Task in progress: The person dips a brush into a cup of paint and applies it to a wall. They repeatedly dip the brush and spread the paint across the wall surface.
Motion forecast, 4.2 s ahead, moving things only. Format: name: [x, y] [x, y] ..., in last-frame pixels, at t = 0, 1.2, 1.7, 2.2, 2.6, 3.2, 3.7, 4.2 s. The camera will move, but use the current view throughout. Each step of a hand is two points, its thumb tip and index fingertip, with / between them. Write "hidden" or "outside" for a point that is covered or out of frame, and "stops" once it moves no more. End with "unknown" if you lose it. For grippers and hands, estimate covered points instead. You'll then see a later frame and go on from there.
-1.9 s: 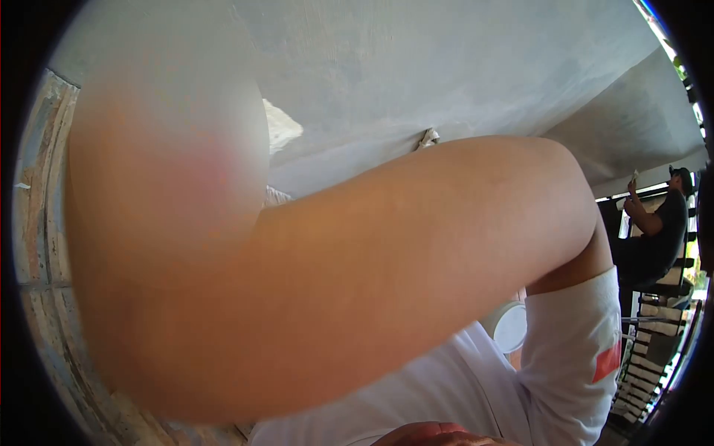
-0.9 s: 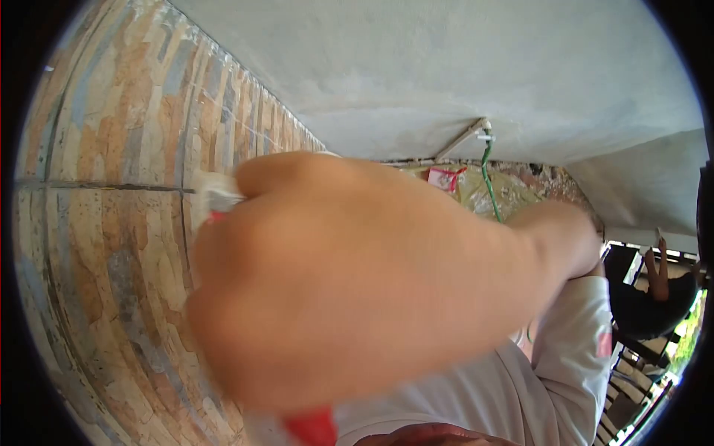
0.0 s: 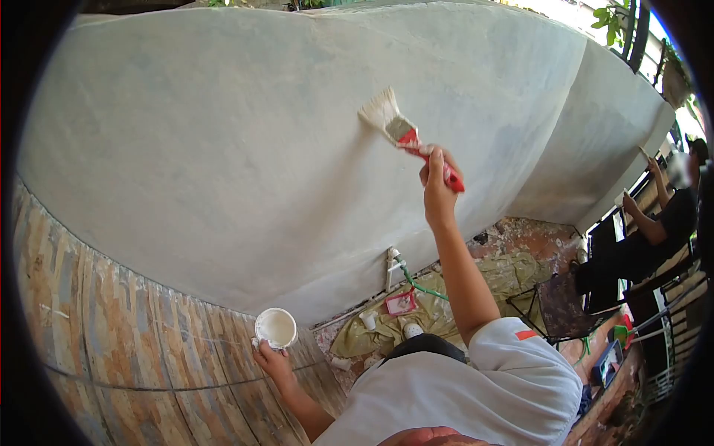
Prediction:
red-handled paintbrush: [409, 139] [503, 96] [466, 220] [506, 111] [484, 188] [488, 186] [458, 182] [366, 281]
white paint cup: [276, 329] [304, 305] [317, 291] [320, 279] [316, 287] [324, 285] [335, 275] [335, 292]
left hand: [260, 340]/[260, 336] [293, 318]/[297, 314] [303, 302]/[306, 300] [307, 288]/[309, 287] [302, 297]/[302, 295] [311, 295]/[308, 293] [321, 286]/[324, 284] [323, 307]/[312, 305]
right hand: [438, 152]/[424, 155] [530, 115]/[515, 110] [477, 212]/[469, 214] [525, 124]/[514, 122] [498, 191]/[492, 193] [500, 190]/[493, 190] [487, 180]/[478, 181] [385, 275]/[378, 272]

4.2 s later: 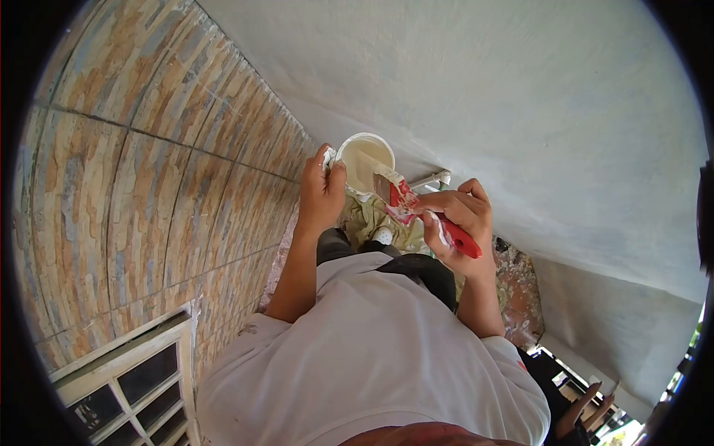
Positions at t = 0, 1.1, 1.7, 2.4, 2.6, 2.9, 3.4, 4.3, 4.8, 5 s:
red-handled paintbrush: [404, 201] [457, 187] [479, 196] [530, 212] [572, 210] [627, 215] [597, 223] [642, 245] [514, 211] [627, 199]
white paint cup: [365, 163] [372, 168] [369, 161] [310, 145] [315, 145] [321, 147] [312, 144] [320, 139] [310, 144] [310, 140]
left hand: [338, 165]/[332, 150] [347, 166]/[343, 150] [342, 160]/[341, 146] [283, 150]/[291, 148] [289, 149]/[296, 147] [296, 148]/[299, 145] [287, 146]/[288, 143] [297, 141]/[297, 137] [289, 146]/[285, 141] [289, 143]/[285, 138]
right hand: [427, 219]/[425, 210] [500, 202]/[484, 205] [514, 215]/[501, 213] [537, 235]/[532, 230] [582, 239]/[571, 230] [625, 251]/[619, 231] [603, 255]/[591, 246] [642, 275]/[639, 254] [526, 223]/[515, 216] [632, 239]/[618, 218]

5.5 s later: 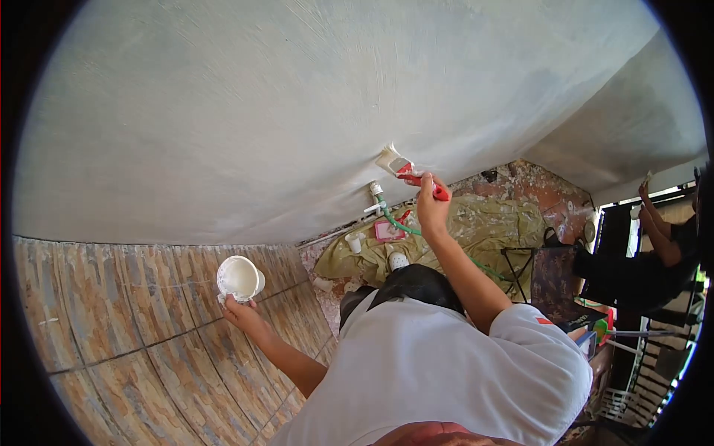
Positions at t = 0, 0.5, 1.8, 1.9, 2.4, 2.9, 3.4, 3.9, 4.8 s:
red-handled paintbrush: [408, 173] [427, 116] [450, 47] [426, 41] [390, 143] [372, 157] [287, 11] [364, 198] [340, 168]
white paint cup: [240, 279] [242, 278] [237, 270] [238, 270] [233, 282] [232, 274] [213, 282] [215, 286] [207, 285]
left hand: [227, 293]/[229, 288] [229, 294]/[230, 288] [224, 287]/[226, 281] [225, 286]/[226, 280] [221, 298]/[224, 292] [219, 292]/[221, 285] [198, 296]/[201, 288] [202, 298]/[204, 290] [193, 297]/[195, 289]
right hand: [427, 173]/[418, 177] [455, 135]/[439, 131] [499, 88]/[463, 79] [484, 77]/[452, 75] [425, 147]/[408, 151] [396, 172]/[385, 176] [376, 38]/[339, 35] [380, 190]/[375, 186] [364, 177]/[356, 173]

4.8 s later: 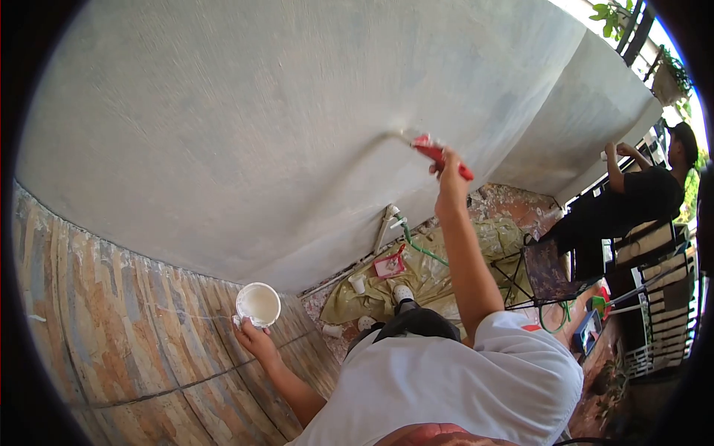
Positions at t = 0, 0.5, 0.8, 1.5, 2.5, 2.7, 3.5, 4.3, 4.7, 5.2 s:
red-handled paintbrush: [427, 148] [410, 158] [397, 179] [389, 218] [443, 125] [475, 50] [431, 110] [400, 122] [402, 153] [396, 195]
white paint cup: [258, 304] [262, 310] [256, 313] [260, 325] [267, 310] [267, 312] [271, 310] [269, 321] [272, 319] [286, 319]
left hand: [242, 319]/[240, 312] [246, 324]/[243, 317] [243, 325]/[240, 317] [246, 339]/[243, 331] [251, 324]/[245, 317] [250, 326]/[247, 319] [256, 324]/[249, 318] [253, 336]/[249, 329] [257, 332]/[253, 326] [270, 332]/[268, 325]
right hand: [449, 149]/[437, 152] [429, 164]/[418, 165] [417, 177]/[408, 181] [405, 212]/[395, 216] [467, 131]/[451, 127] [505, 77]/[483, 65] [457, 128]/[443, 124] [426, 137]/[414, 134] [421, 152]/[408, 154] [412, 199]/[406, 198]

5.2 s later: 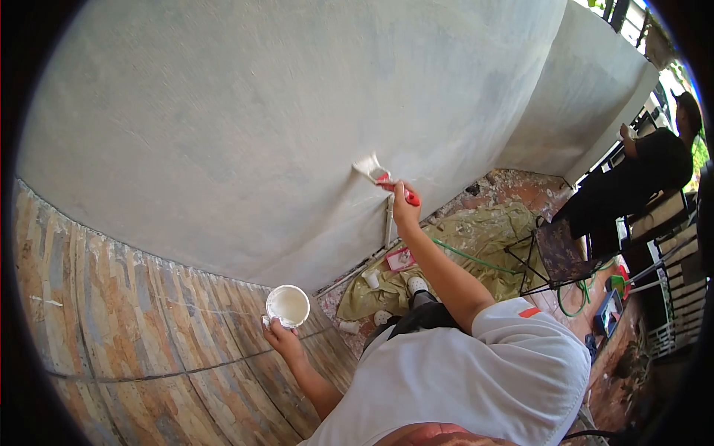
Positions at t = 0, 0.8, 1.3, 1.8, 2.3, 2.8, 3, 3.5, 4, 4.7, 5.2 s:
red-handled paintbrush: [385, 181] [458, 217] [510, 205] [507, 198] [472, 203] [459, 215] [457, 216] [452, 222] [454, 229] [477, 183] [519, 132]
white paint cup: [288, 307] [375, 248] [458, 213] [467, 211] [443, 219] [430, 232] [418, 237] [401, 241] [402, 242] [392, 252] [355, 264]
left hand: [272, 319]/[271, 313] [357, 254]/[344, 247] [446, 218]/[441, 215] [455, 215]/[445, 209] [429, 224]/[414, 218] [415, 238]/[400, 232] [403, 245]/[389, 240] [386, 251]/[373, 245] [387, 252]/[389, 249] [377, 264]/[366, 259] [343, 278]/[343, 275]
right hand: [400, 182]/[395, 183] [484, 217]/[479, 219] [523, 210]/[524, 201] [515, 195]/[514, 187] [487, 199]/[486, 192] [477, 200]/[477, 204] [478, 201]/[477, 206] [479, 207]/[468, 211] [465, 227]/[461, 232] [499, 188]/[489, 187] [538, 144]/[530, 143]

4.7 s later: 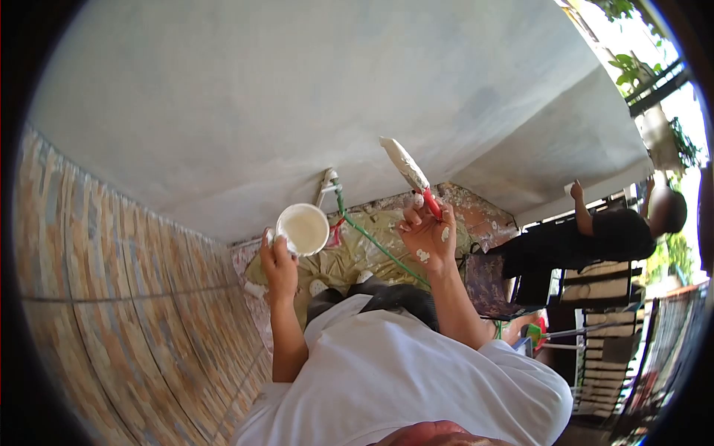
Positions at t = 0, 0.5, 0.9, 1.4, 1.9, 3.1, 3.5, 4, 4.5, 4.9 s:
red-handled paintbrush: [422, 187] [491, 154] [492, 138] [534, 74] [503, 95] [540, 54] [511, 92] [505, 77] [523, 60] [476, 108]
white paint cup: [302, 230] [259, 230] [270, 223] [319, 178] [341, 162] [342, 168] [345, 168] [356, 163] [369, 154] [358, 162]
left hand: [280, 237]/[272, 228] [240, 241]/[243, 238] [249, 235]/[251, 235] [305, 189]/[306, 190] [332, 168]/[329, 171] [331, 173]/[332, 176] [336, 174]/[333, 176] [345, 173]/[348, 173] [358, 163]/[362, 162] [348, 173]/[348, 169]
right hand: [445, 201]/[433, 197] [506, 174]/[498, 169] [508, 154]/[501, 155] [543, 93]/[539, 93] [513, 105]/[511, 109] [550, 70]/[545, 76] [523, 104]/[521, 110] [519, 91]/[516, 97] [544, 75]/[535, 72] [491, 116]/[490, 121]

